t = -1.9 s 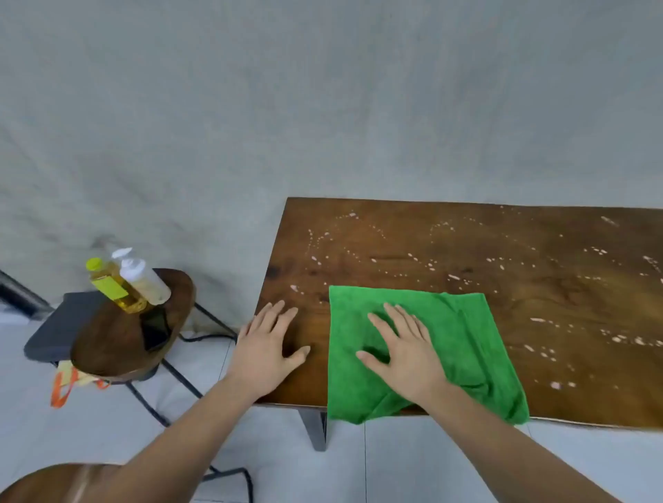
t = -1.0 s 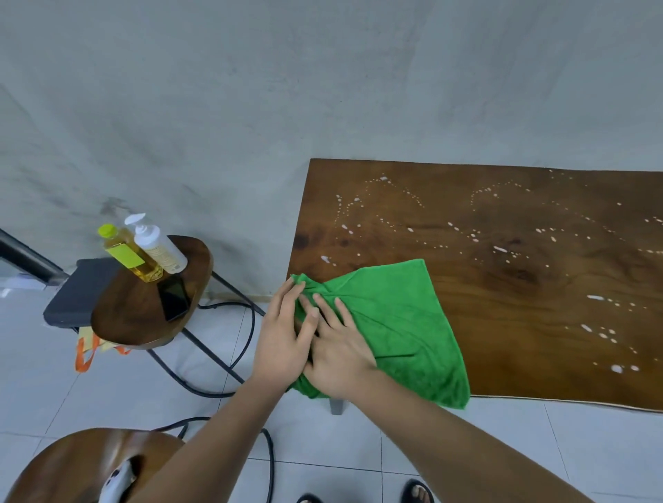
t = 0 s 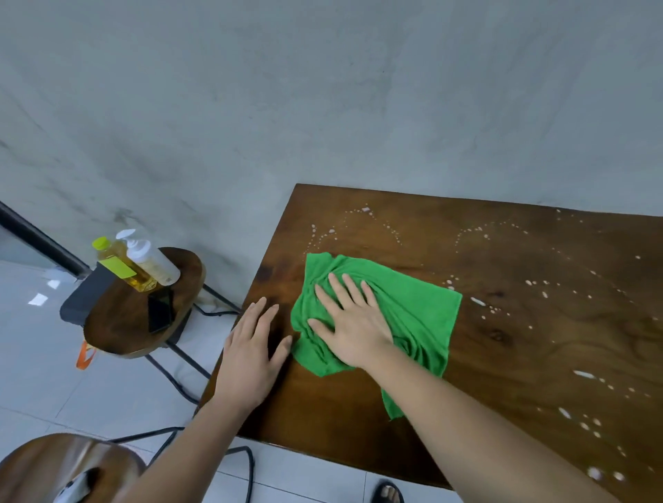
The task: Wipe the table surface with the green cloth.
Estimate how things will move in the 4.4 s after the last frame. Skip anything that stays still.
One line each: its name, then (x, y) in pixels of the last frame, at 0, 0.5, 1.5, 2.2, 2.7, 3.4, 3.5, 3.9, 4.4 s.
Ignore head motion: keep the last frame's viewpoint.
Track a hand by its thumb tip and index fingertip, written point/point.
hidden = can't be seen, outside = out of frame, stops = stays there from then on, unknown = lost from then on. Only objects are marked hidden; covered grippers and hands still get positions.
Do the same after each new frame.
green cloth: (377, 322) (493, 291) (413, 245) (342, 233) (383, 221) (481, 297) (473, 318) (463, 406) (519, 429)
left hand: (289, 333)/(275, 303) (330, 322)/(312, 292) (331, 319)/(314, 287) (331, 312)/(317, 283) (332, 316)/(314, 287) (332, 321)/(312, 293) (332, 321)/(313, 293) (342, 339)/(331, 311) (425, 372)/(412, 336)
right hand: (311, 315)/(319, 281) (460, 267)/(472, 244) (383, 230)/(390, 207) (280, 233)/(290, 211) (357, 212)/(360, 193) (430, 279)/(444, 253) (418, 298)/(430, 267) (390, 409)/(392, 360) (470, 421)/(469, 369)

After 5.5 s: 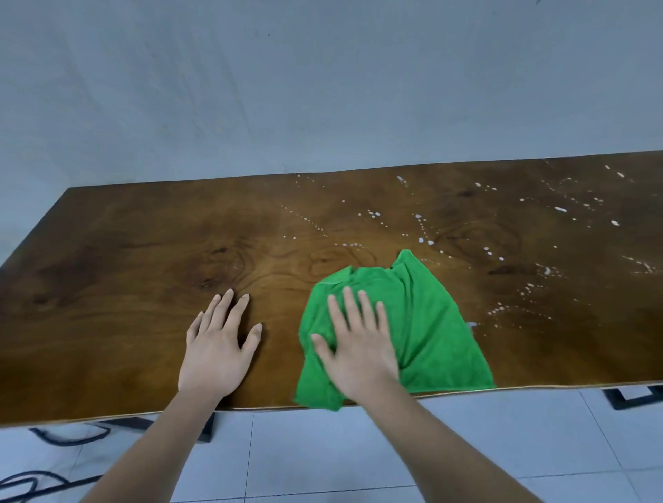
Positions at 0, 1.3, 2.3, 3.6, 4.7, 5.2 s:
green cloth: (390, 334) (367, 288) (418, 237) (395, 200) (354, 192) (236, 244)
right hand: (315, 329)/(335, 291) (290, 269)/(312, 243) (360, 216)/(382, 200) (349, 189)/(370, 177) (321, 185)/(337, 172) (192, 281)/(182, 263)

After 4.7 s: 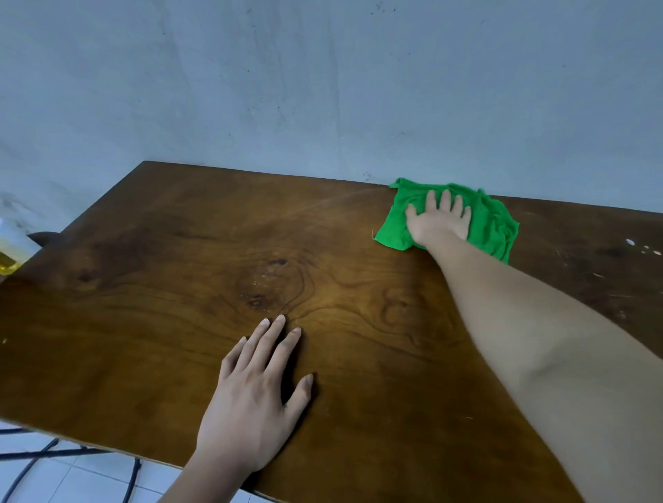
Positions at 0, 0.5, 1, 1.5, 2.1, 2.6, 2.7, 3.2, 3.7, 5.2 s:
green cloth: (450, 220) (299, 259) (431, 296) (301, 343) (400, 251) (307, 316) (295, 330) (426, 422) (640, 487) outside
left hand: (313, 371)/(300, 320) (311, 372)/(301, 327) (309, 366)/(295, 322) (222, 355)/(224, 322) (201, 363)/(205, 317) (202, 363)/(206, 321) (201, 364)/(206, 325) (290, 378)/(293, 332) (489, 425)/(461, 366) (634, 435)/(560, 369)
right hand: (410, 205)/(432, 191) (241, 295)/(234, 268) (390, 291)/(406, 262) (212, 355)/(211, 319) (366, 223)/(392, 207) (226, 315)/(249, 277) (223, 350)/(242, 304) (397, 406)/(416, 353) (607, 460)/(609, 396) outside

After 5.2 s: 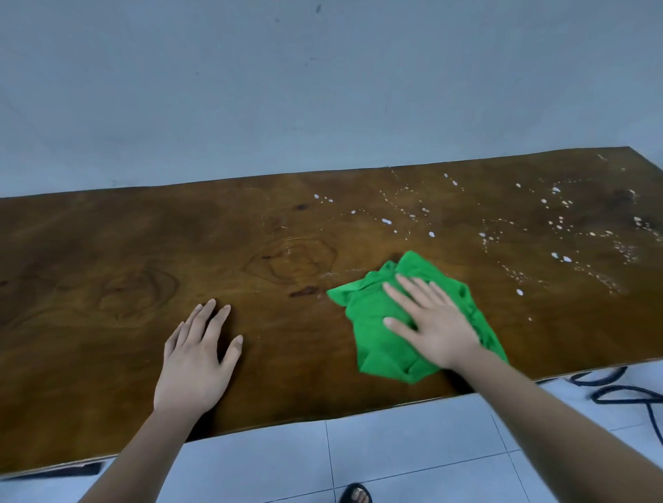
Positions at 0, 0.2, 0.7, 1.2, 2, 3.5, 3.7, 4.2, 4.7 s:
green cloth: (414, 319) (464, 283) (335, 313) (389, 307) (311, 304) (376, 207) (380, 210) (226, 222) (356, 195)
left hand: (241, 332)/(224, 303) (241, 332)/(224, 303) (231, 331)/(225, 305) (231, 328)/(223, 303) (228, 329)/(221, 306) (190, 269)/(179, 250) stops
right hand: (387, 316)/(387, 280) (430, 267)/(444, 243) (258, 322)/(273, 285) (363, 310)/(358, 276) (264, 351)/(252, 314) (352, 192)/(370, 181) (335, 191)/(360, 181) (169, 234)/(168, 215) (333, 182)/(348, 170)

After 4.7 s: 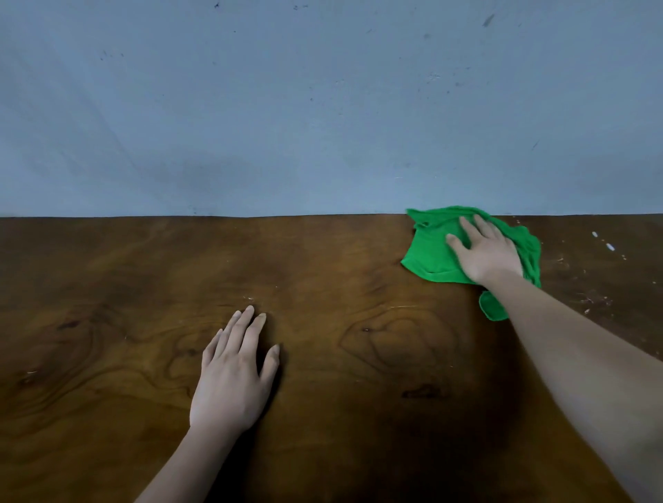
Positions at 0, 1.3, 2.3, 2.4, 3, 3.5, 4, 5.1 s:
green cloth: (474, 253) (654, 374) outside (559, 500) outside outside (382, 336) (496, 330)
left hand: (276, 342)/(261, 310) (357, 445)/(333, 392) outside/(507, 465) outside/(528, 448) outside outside/(653, 333) (405, 306)/(356, 294) (522, 295)/(484, 265)
right hand: (448, 234)/(463, 219) (603, 354)/(623, 326) outside/(651, 462) outside outside outside outside outside

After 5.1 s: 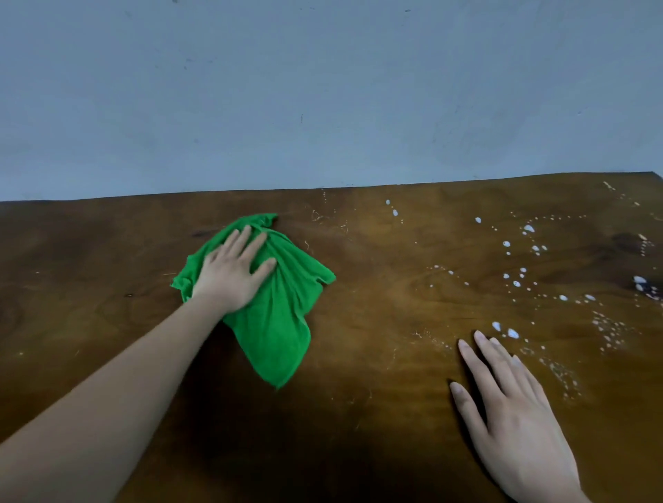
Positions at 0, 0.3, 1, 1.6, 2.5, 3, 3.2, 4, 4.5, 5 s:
green cloth: (259, 290) (258, 239) (288, 271) (227, 239) (329, 358) (376, 428) (382, 430) (351, 373) (422, 257) (562, 231)
left hand: (273, 256)/(261, 232) (308, 212)/(285, 198) (298, 248)/(291, 220) (278, 214)/(252, 201) (340, 349)/(337, 300) (466, 449)/(433, 376) (458, 441)/(444, 382) (252, 384)/(244, 348) (324, 355)/(297, 322) (376, 340)/(345, 307)
right hand: (457, 383)/(465, 341) (456, 383)/(465, 341) (455, 385)/(466, 343) (453, 383)/(464, 344) (459, 381)/(468, 343) (494, 367)/(492, 332) (480, 379)/(472, 340) (277, 360)/(280, 313) (400, 243)/(398, 216) (540, 212)/(541, 193)

